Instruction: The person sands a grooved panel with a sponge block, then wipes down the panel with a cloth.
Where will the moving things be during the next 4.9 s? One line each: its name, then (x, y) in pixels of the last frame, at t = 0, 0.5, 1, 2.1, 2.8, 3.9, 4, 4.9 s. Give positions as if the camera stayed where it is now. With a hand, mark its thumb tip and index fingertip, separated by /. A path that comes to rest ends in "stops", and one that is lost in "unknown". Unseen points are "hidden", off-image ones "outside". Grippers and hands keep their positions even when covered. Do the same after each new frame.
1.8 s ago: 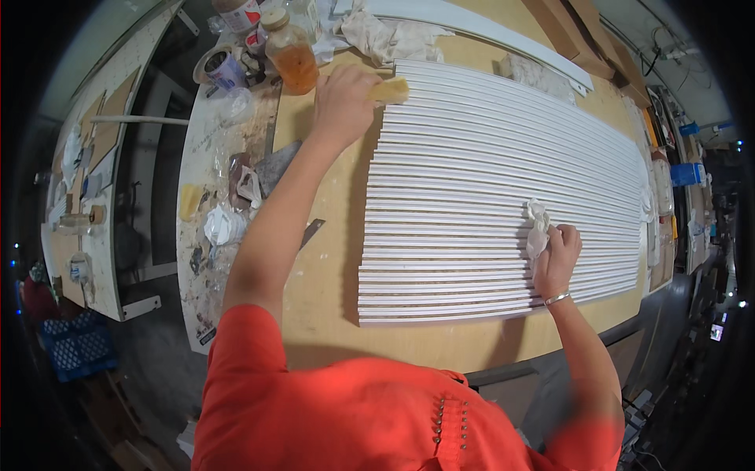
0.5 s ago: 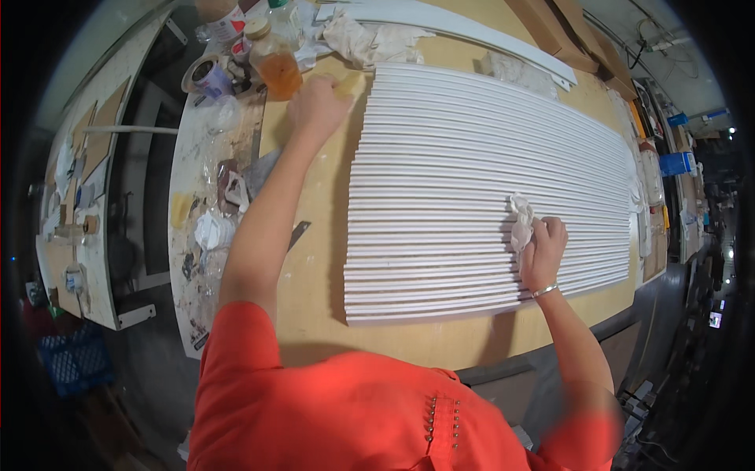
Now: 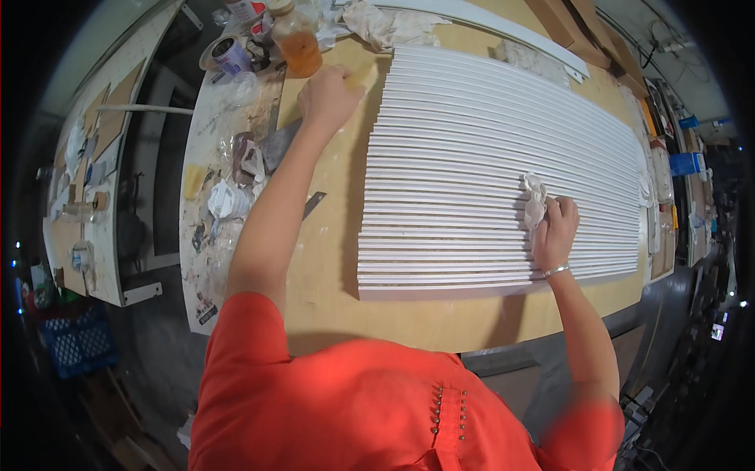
yellow sanding sponge block: (360, 74) (374, 87) (342, 107) (318, 133) (329, 110) (381, 182) (310, 201) (296, 263)
crumpled white wiping cloth: (534, 203) (533, 202) (528, 199) (536, 266) (537, 269) (540, 264) stops
left hand: (362, 89)/(349, 77) (362, 100)/(349, 83) (350, 119)/(339, 106) (338, 142)/(318, 137) (354, 126)/(332, 117) (383, 207)/(363, 191) (339, 210)/(317, 200) (313, 275)/(292, 263)
right hand: (545, 220)/(544, 200) (547, 217)/(545, 198) (540, 212)/(540, 197) (544, 276)/(549, 268) (543, 282)/(547, 267) (545, 277)/(550, 263) (542, 275)/(546, 262) (546, 269)/(550, 259)

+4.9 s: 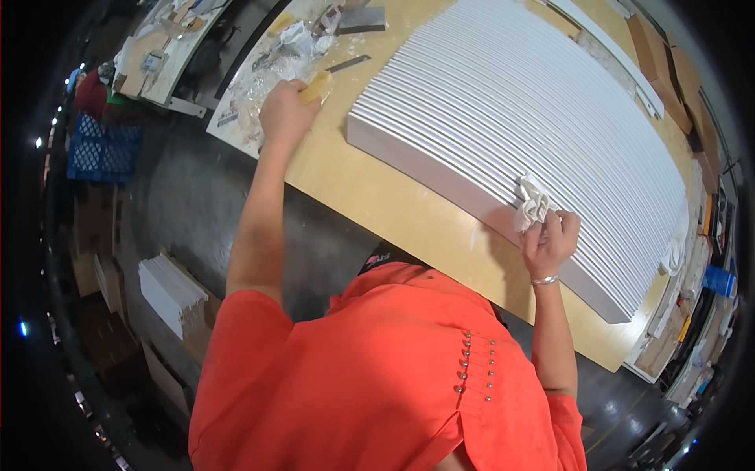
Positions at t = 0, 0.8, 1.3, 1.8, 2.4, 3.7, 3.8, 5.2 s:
yellow sanding sponge block: (315, 87) (480, 154) (572, 233) (575, 222) (572, 226) (602, 245) (600, 251) (606, 225)
crumpled white wiping cloth: (533, 203) (480, 111) (516, 154) (397, 94) (326, 87) (446, 127) (440, 126) (456, 133)
left hand: (322, 103)/(312, 87) (456, 150)/(486, 152) (500, 170)/(507, 165) (400, 109)/(419, 101) (347, 87)/(360, 79) (438, 185)/(450, 174) (429, 177)/(439, 165) (438, 154)/(457, 140)
right hand: (537, 219)/(546, 211) (503, 163)/(470, 123) (580, 247)/(574, 203) (579, 236)/(584, 214) (574, 243)/(581, 220) (603, 255)/(608, 239) (605, 259)/(610, 244) (602, 240)/(609, 240)

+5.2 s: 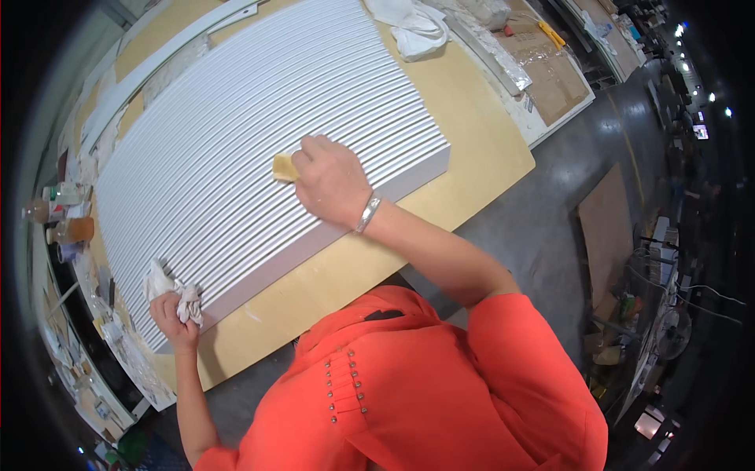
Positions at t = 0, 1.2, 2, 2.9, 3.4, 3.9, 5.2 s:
yellow sanding sponge block: (285, 168) (401, 51) (393, 19) outside outside (259, 52) (128, 350)
crumpled white wiping cloth: (173, 292) (175, 297) (176, 300) (180, 305) (181, 304) (179, 292) (153, 241)
left hand: (186, 312)/(178, 296) (189, 312)/(179, 305) (194, 315)/(183, 309) (200, 320)/(187, 313) (200, 320)/(189, 314) (201, 306)/(189, 299) (139, 347)/(134, 350)
right hand: (304, 177)/(305, 168) (407, 63)/(410, 53) (396, 31)/(396, 22) outside outside (275, 53)/(274, 45) (177, 258)/(156, 234)

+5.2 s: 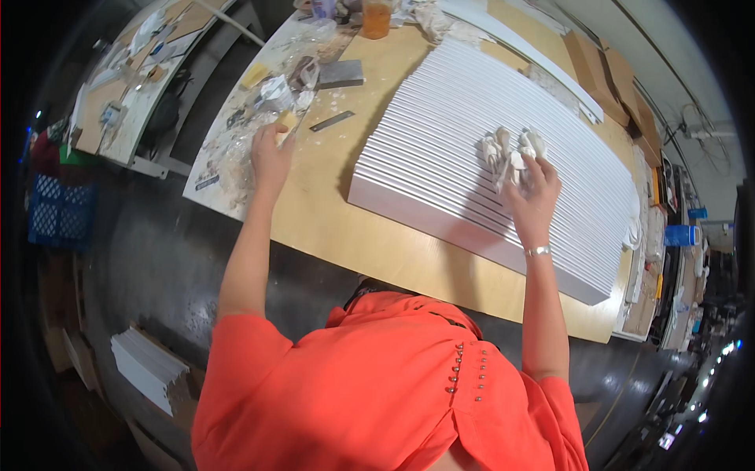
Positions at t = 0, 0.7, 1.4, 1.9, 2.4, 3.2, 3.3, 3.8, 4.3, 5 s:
crumpled white wiping cloth: (512, 153) (468, 170) (446, 174) (528, 228) (465, 194) (436, 179) (447, 175) (490, 214) (628, 291) (583, 240)
left hand: (289, 138)/(281, 132) (375, 193)/(359, 151) (372, 194)/(346, 157) (385, 198)/(357, 159) (380, 200)/(356, 162) (408, 228)/(415, 164) (425, 209)/(436, 161) (459, 244)/(498, 247) (610, 295)/(624, 296) (562, 261)/(582, 266)
right hand: (509, 183)/(525, 158) (456, 198)/(463, 169) (434, 200)/(438, 175) (524, 252)/(526, 229) (463, 226)/(466, 206) (421, 209)/(457, 180) (450, 220)/(490, 190) (590, 301)/(609, 296) (576, 287)/(589, 269) (574, 290)/(598, 276)

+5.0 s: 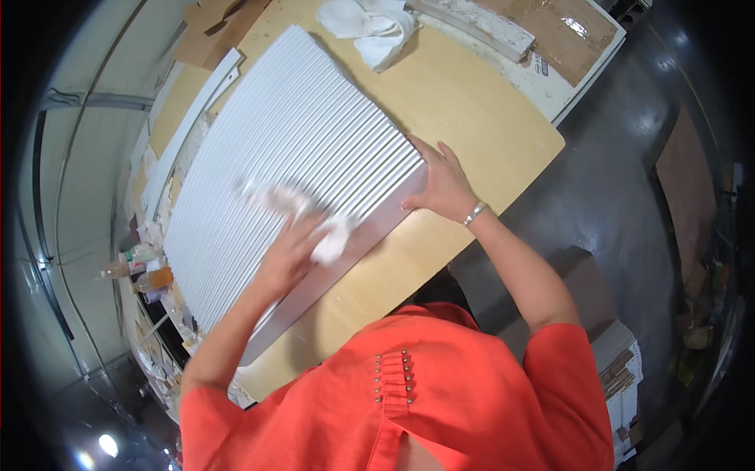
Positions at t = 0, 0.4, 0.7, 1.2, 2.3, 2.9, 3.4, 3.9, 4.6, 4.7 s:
crumpled white wiping cloth: (297, 214) (417, 102) (280, 206) (333, 131) (366, 112) (334, 99) (355, 85) (241, 269) (261, 214) (314, 151)
left hand: (318, 253)/(335, 222) (403, 144)/(416, 110) (297, 239)/(296, 208) (318, 155)/(311, 129) (361, 145)/(376, 132) (334, 139)/(346, 119) (385, 111)/(398, 96) (253, 298)/(254, 278) (298, 197)/(286, 180) (346, 144)/(334, 117)
right hand: (401, 206)/(410, 138) (395, 206)/(400, 142) (401, 194)/(390, 125) (401, 200)/(389, 140) (409, 193)/(397, 128) (406, 191)/(390, 126) (403, 191)/(393, 128) (414, 184)/(397, 124) (422, 183)/(407, 126) (426, 183)/(409, 127)

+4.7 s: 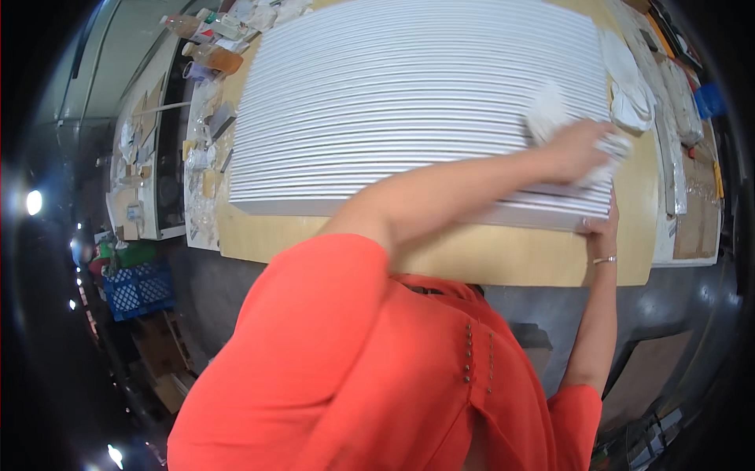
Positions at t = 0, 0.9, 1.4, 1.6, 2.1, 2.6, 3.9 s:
crumpled white wiping cloth: (566, 127) (499, 53) (289, 42) (352, 27) (278, 45) (538, 4) (563, 12)
left hand: (599, 159)/(602, 132) (510, 70)/(512, 62) (299, 29)/(296, 19) (362, 40)/(369, 28) (291, 23)/(287, 27) (577, 27)/(571, 21) (562, 17)/(557, 4)
right hand: (588, 227)/(601, 181) (591, 236)/(606, 189) (592, 239)/(607, 193) (598, 242)/(609, 198) (594, 243)/(606, 201) (576, 241)/(601, 196) (573, 237)/(599, 184)

